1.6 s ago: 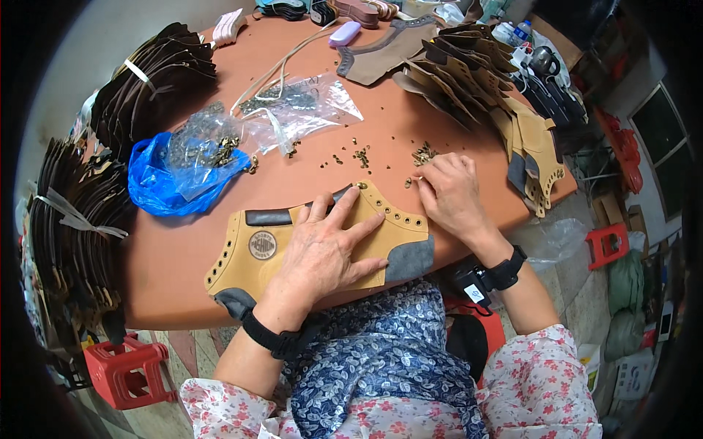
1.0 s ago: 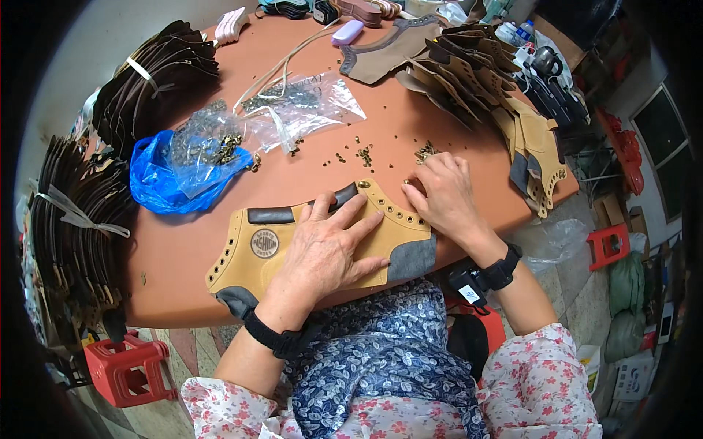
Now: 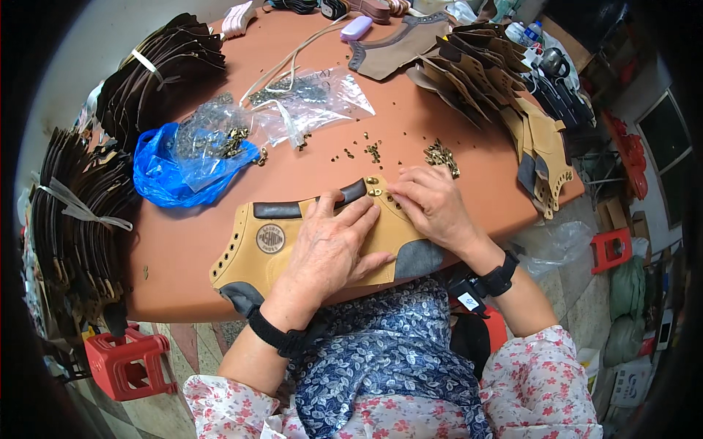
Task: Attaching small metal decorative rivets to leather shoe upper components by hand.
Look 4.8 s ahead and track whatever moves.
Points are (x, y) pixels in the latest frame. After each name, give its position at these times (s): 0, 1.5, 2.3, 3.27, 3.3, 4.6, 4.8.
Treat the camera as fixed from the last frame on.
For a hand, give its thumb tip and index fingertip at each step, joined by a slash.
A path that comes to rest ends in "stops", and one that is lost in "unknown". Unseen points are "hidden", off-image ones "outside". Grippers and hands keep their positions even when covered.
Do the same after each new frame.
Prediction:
small brass rivet: hidden hidden (400, 163) (380, 182) (380, 183) stops
right hand: (396, 198)/(393, 190) (397, 205)/(390, 193) (405, 174)/(404, 169) (386, 180)/(390, 175) (386, 183)/(390, 179) (387, 186)/(388, 183) (385, 187)/(387, 183)

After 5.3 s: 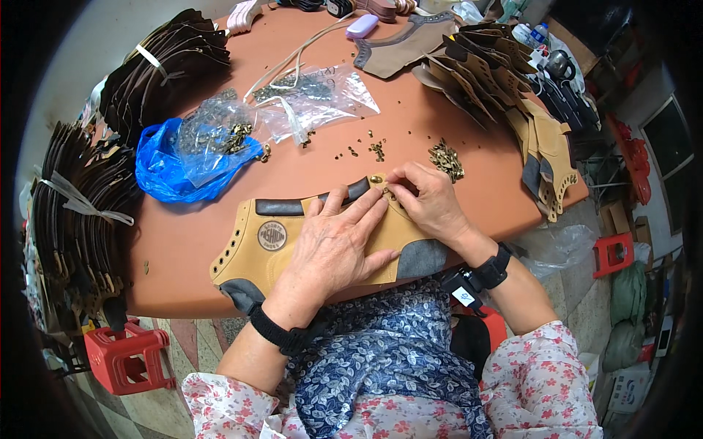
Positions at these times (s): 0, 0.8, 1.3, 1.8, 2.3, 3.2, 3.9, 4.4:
right hand: (392, 185)/(393, 180) (394, 188)/(393, 183) (394, 209)/(387, 195) (396, 207)/(391, 182) (390, 211)/(388, 189) (384, 184)/(391, 174) (393, 189)/(394, 175) (399, 188)/(398, 173)

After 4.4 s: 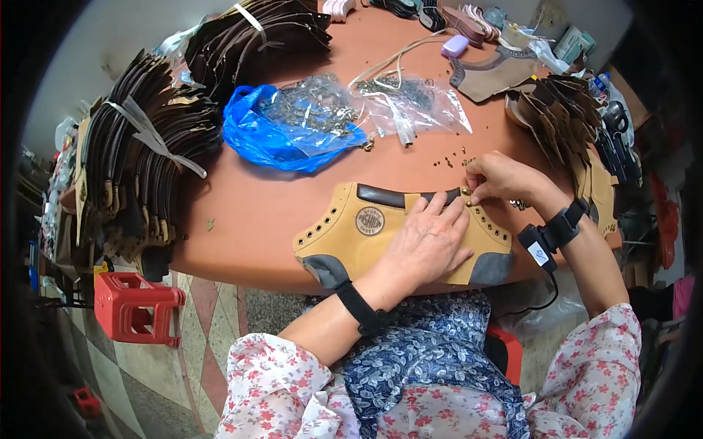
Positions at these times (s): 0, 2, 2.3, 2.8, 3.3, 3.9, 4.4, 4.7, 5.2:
left hand: (464, 252)/(460, 215) (333, 195)/(335, 187) (331, 196)/(334, 186) (334, 194)/(335, 176) (336, 192)/(339, 174) (334, 207)/(339, 183) (345, 229)/(341, 189) (344, 228)/(341, 187) (339, 225)/(339, 186)
right hand: (474, 203)/(475, 190) (377, 231)/(367, 197) (366, 234)/(358, 201) (362, 234)/(358, 203) (361, 235)/(356, 197) (357, 235)/(356, 193) (362, 228)/(359, 192) (440, 157)/(441, 148) (442, 166)/(442, 163)

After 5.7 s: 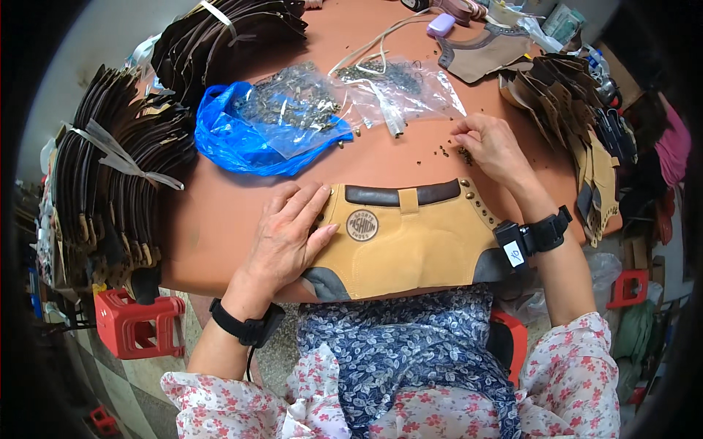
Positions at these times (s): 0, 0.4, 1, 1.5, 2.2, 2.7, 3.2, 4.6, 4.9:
small brass rivet: (451, 136) (442, 146) (414, 142) (340, 183) (348, 182) (339, 185) stops
right hand: (457, 137)/(457, 133) (445, 146)/(446, 141) (418, 145)/(420, 140) (343, 180)/(345, 174) (357, 184)/(351, 175) (341, 182)/(340, 175) (340, 181)/(343, 175) stops

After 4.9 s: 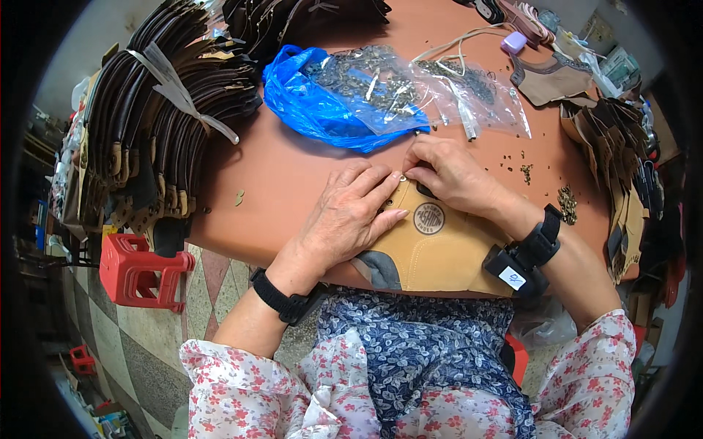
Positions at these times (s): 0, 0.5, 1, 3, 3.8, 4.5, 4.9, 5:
brass lace hook: hidden hidden hidden hidden (399, 174) (392, 190) stops
left hand: (397, 214)/(397, 175) (400, 215)/(394, 175) (398, 215)/(395, 176) (402, 140)/(402, 136) (388, 173)/(392, 165) (380, 200)/(388, 193) stops

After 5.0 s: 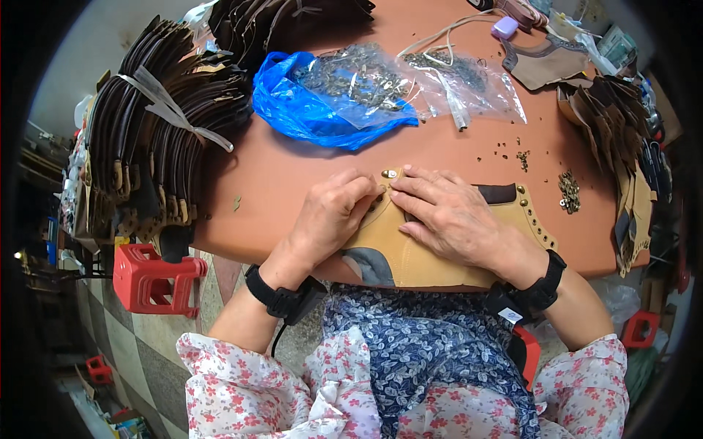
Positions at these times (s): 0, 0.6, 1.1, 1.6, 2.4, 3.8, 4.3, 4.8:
small brass rivet: hidden hidden hidden hidden (513, 157) (408, 178) (393, 183) (392, 184)
left hand: (371, 195)/(375, 190) (380, 190)/(382, 185) (377, 191)/(382, 186) (378, 189)/(379, 182) (371, 190)/(373, 184) (378, 187)/(380, 181) stops
right hand: (405, 229)/(396, 195) (402, 227)/(397, 195) (404, 226)/(399, 188) (399, 223)/(401, 191) (518, 162)/(518, 157) (418, 174)/(415, 168) (399, 180)/(400, 175) (398, 182)/(401, 178)

